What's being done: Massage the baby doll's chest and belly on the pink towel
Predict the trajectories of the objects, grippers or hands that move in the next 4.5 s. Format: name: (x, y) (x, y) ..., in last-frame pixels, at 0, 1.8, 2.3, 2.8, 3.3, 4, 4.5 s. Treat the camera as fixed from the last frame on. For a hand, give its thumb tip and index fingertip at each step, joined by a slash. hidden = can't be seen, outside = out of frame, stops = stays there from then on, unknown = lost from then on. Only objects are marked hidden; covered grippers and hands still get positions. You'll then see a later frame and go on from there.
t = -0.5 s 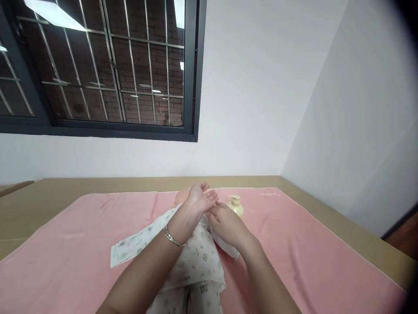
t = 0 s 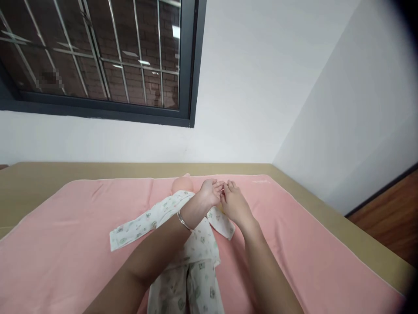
left hand: (218, 180)/(222, 177) (181, 196)/(193, 192) (167, 203)/(172, 200) (174, 209)/(177, 204) (175, 211)/(181, 204) (179, 211)/(183, 202) (180, 212)/(179, 200)
right hand: (224, 194)/(225, 182) (184, 222)/(186, 194) (180, 213)/(176, 204) (184, 217)/(176, 208) (187, 215)/(182, 204) (185, 217)/(188, 204) (184, 218)/(187, 204)

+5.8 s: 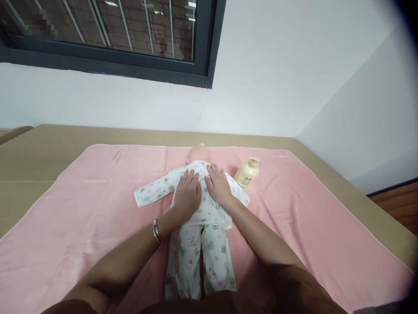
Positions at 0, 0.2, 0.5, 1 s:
right hand: (206, 177)/(207, 165) (203, 186)/(203, 173) (201, 182)/(201, 171) (203, 183)/(203, 172)

